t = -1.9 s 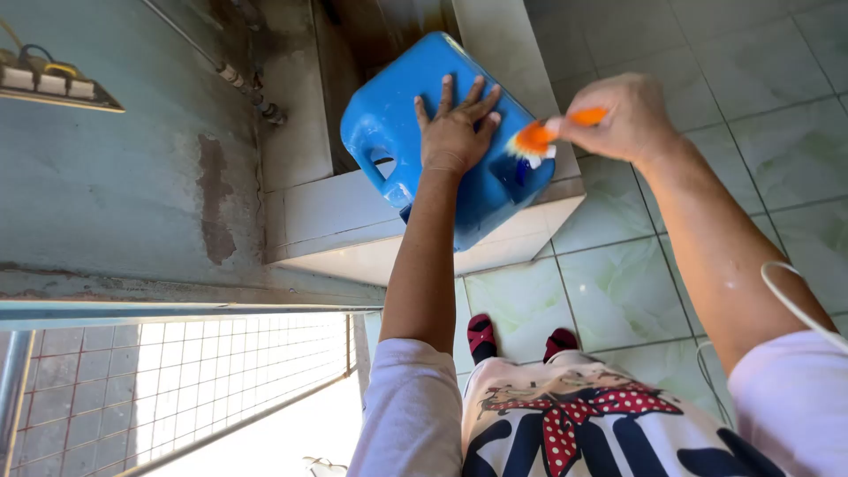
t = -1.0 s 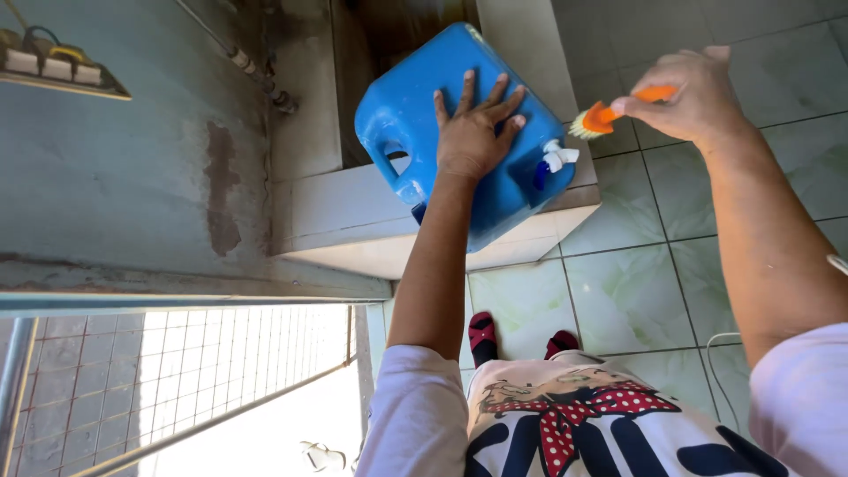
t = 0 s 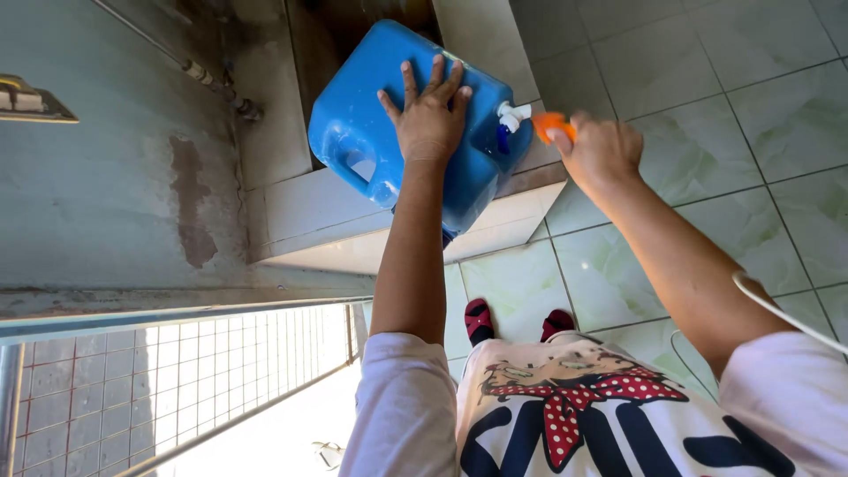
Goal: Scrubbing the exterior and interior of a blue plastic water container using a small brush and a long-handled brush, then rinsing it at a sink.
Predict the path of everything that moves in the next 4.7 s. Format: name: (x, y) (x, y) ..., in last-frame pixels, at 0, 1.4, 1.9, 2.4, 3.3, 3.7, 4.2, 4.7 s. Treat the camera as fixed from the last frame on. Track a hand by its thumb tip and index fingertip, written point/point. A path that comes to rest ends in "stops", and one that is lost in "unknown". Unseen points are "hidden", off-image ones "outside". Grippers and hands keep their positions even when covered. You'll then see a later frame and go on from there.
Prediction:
blue plastic water container: (416, 129) (424, 122) (432, 125) (462, 137) (464, 149) (457, 144) (447, 132) (445, 123)
small orange scrub brush: (559, 129) (515, 205) (492, 221) (497, 207) (512, 109) (522, 93) (558, 103) (502, 205)
dark blue screw cap: hidden hidden hidden (366, 189) (362, 177) (356, 174) (345, 161) (341, 150)
left hand: (469, 90)/(458, 62) (477, 87)/(466, 56) (481, 88)/(473, 57) (460, 94)/(444, 61) (452, 94)/(441, 75) (456, 92)/(442, 79) (454, 94)/(457, 65) (457, 87)/(454, 61)
right hand: (557, 135)/(583, 136) (517, 211)/(529, 213) (493, 223)/(514, 220) (502, 212)/(518, 209) (510, 119)/(532, 110) (520, 97)/(544, 96) (561, 104)/(578, 125) (506, 210)/(515, 229)

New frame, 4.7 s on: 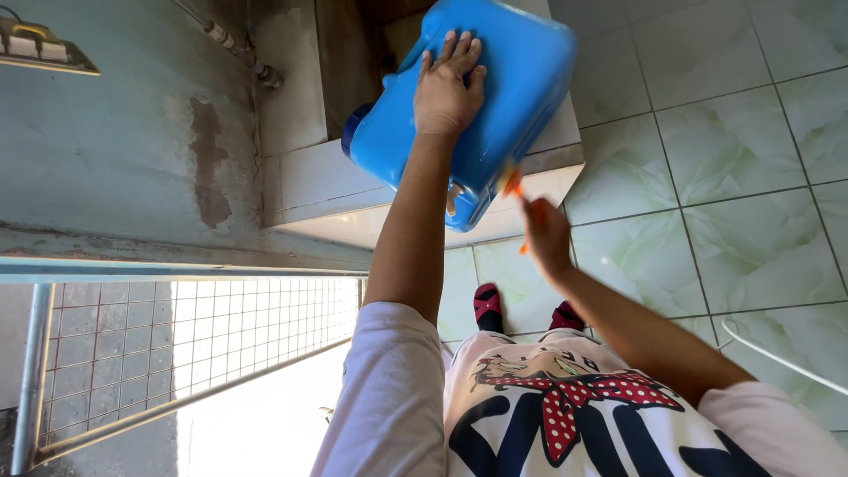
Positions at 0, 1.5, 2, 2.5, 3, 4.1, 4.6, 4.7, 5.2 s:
blue plastic water container: (464, 106) (448, 112) (449, 112) (458, 107) (458, 114) (436, 108) (445, 131) (432, 134) (418, 149)
small orange scrub brush: (518, 196) (541, 173) (550, 180) (539, 208) (539, 203) (543, 165) (548, 153) (544, 136) (558, 115)
dark blue screw cap: (355, 129) (416, 17) (418, 17) (427, 15) (430, 21) (382, 42) (379, 52) (353, 64) (326, 88)
left hand: (479, 68)/(478, 40) (501, 88)/(488, 48) (501, 91)/(488, 51) (506, 90)/(493, 52) (505, 97)/(493, 58) (485, 73)/(462, 43) (497, 152)/(453, 100) (501, 178)/(438, 125) (479, 147)/(446, 90)
right hand: (522, 201)/(529, 222) (545, 184)/(567, 179) (552, 182)/(559, 181) (544, 206)/(547, 231) (543, 203)/(549, 230) (550, 170)/(546, 200) (569, 132)/(535, 158) (568, 116)/(524, 149) (556, 116)/(548, 122)

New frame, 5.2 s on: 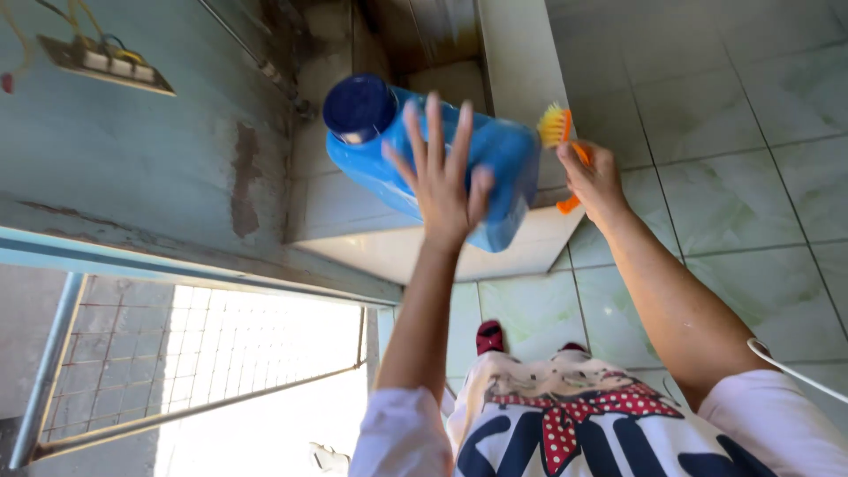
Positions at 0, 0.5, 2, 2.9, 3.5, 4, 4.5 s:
blue plastic water container: (437, 166) (430, 150) (436, 147) (428, 154) (474, 158) (487, 132) (500, 129)
small orange scrub brush: (566, 143) (553, 138) (543, 144) (499, 149) (508, 77) (544, 86) (523, 136)
dark blue screw cap: (359, 107) (354, 90) (359, 89) (353, 92) (365, 164) (433, 171) (482, 176)
left hand: (493, 166)/(465, 114) (482, 118)/(479, 107) (481, 116)/(482, 103) (492, 65)/(477, 91) (493, 73)/(502, 82) (484, 77)/(472, 57) (483, 69)/(467, 61)
right hand: (564, 144)/(556, 150) (553, 148)/(561, 127) (552, 148)/(545, 159) (507, 166)/(514, 149) (527, 85)/(525, 67) (555, 97)/(554, 81) (529, 142)/(527, 125)

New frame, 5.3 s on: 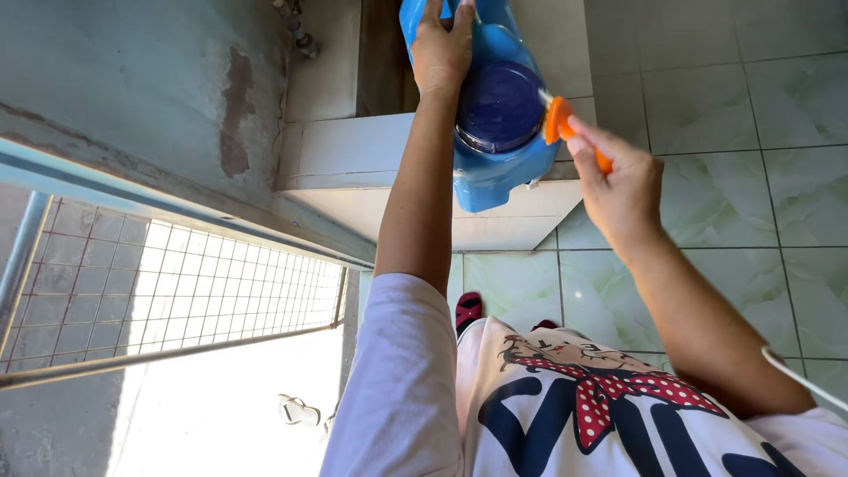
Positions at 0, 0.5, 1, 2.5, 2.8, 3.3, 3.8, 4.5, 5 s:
blue plastic water container: (488, 99) (459, 108) (452, 106) (449, 114) (451, 106) (449, 100) (454, 104) (466, 116) (468, 117)
small orange scrub brush: (568, 129) (573, 119) (521, 150) (526, 104) (497, 61) (487, 48) (500, 54) (534, 77) (603, 60)
dark blue screw cap: (501, 105) (504, 100) (510, 91) (525, 34) (520, 12) (516, 5) (521, 4) (557, 64) (553, 69)
left hand: (469, 2)/outside (457, 28)/(458, 22) (471, 16)/(459, 16) (450, 26)/(444, 42) (452, 25)/(443, 43) (451, 24)/(440, 35) (456, 21)/(444, 37) (483, 39)/(468, 51) (481, 37)/(469, 52)
right hand: (574, 141)/(576, 120) (582, 128)/(585, 109) (534, 161)/(535, 142) (535, 139)/(531, 107) (507, 90)/(503, 59) (514, 68)/(506, 47) (514, 82)/(505, 59) (540, 78)/(547, 61) (603, 69)/(611, 56)

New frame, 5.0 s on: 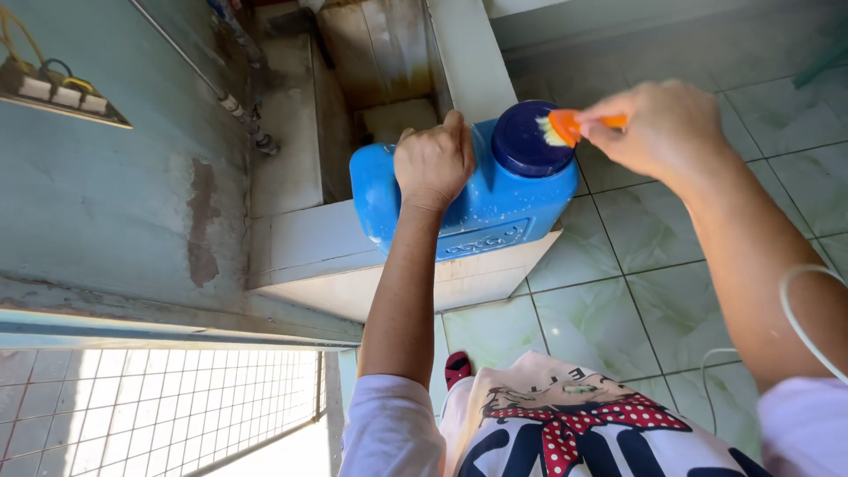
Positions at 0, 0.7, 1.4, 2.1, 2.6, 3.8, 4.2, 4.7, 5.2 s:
blue plastic water container: (464, 189) (470, 191) (465, 195) (470, 191) (475, 195) (484, 212) (479, 211) (475, 221) (453, 219)
small orange scrub brush: (575, 125) (579, 88) (565, 59) (550, 67) (593, 92) (579, 97) (580, 94) (574, 87) (547, 108)
dark blue screw cap: (533, 138) (537, 135) (535, 141) (542, 138) (552, 134) (586, 127) (577, 133) (579, 133) (536, 143)
left hand: (463, 122)/(454, 135) (474, 119)/(461, 136) (475, 120)/(460, 136) (479, 117)/(464, 133) (536, 137)/(514, 107) (636, 150)/(550, 98) (595, 182)/(560, 90) (620, 174)/(555, 98) (573, 154)/(510, 130)
right hand: (578, 132)/(580, 119) (508, 147)/(560, 86) (516, 89)/(529, 95) (532, 99)/(555, 92) (574, 113)/(589, 121) (608, 94)/(574, 117) (589, 99)/(560, 120) (586, 113)/(568, 119) (559, 137)/(545, 138)

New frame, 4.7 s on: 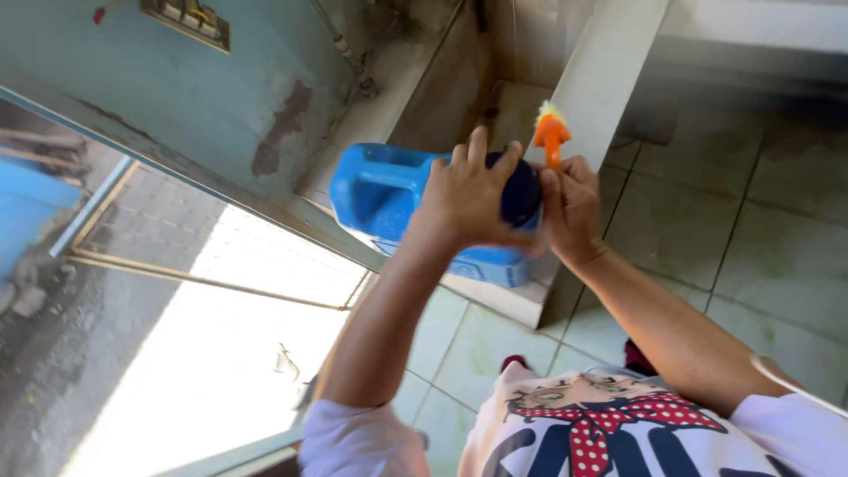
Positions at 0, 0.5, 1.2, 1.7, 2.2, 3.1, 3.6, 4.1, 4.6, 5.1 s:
blue plastic water container: (431, 215) (430, 202) (428, 216) (377, 232) stops
small orange scrub brush: (551, 139) (534, 146) (527, 159) (570, 82) (580, 10) (513, 14) outside outside (504, 67) (510, 57)
dark blue screw cap: (514, 189) (496, 175) (501, 146) (490, 100) (508, 90) (519, 82) (518, 94) (507, 111) (502, 87) (509, 98)
left hand: (529, 251)/(513, 141) (526, 206)/(479, 150) (533, 160)/(480, 106) (466, 103)/(459, 88) (479, 100)/(491, 96) (508, 70)/(501, 74) (508, 87)/(504, 93) (488, 109)/(496, 111) (478, 90)/(492, 90) (477, 95)/(499, 103)
right hand: (544, 173)/(531, 169) (527, 182)/(515, 175) (526, 198)/(523, 190) (564, 114)/(556, 95) (586, 29)/outside (529, 13)/(520, 7) outside outside (513, 64)/(509, 64) (517, 56)/(514, 57)

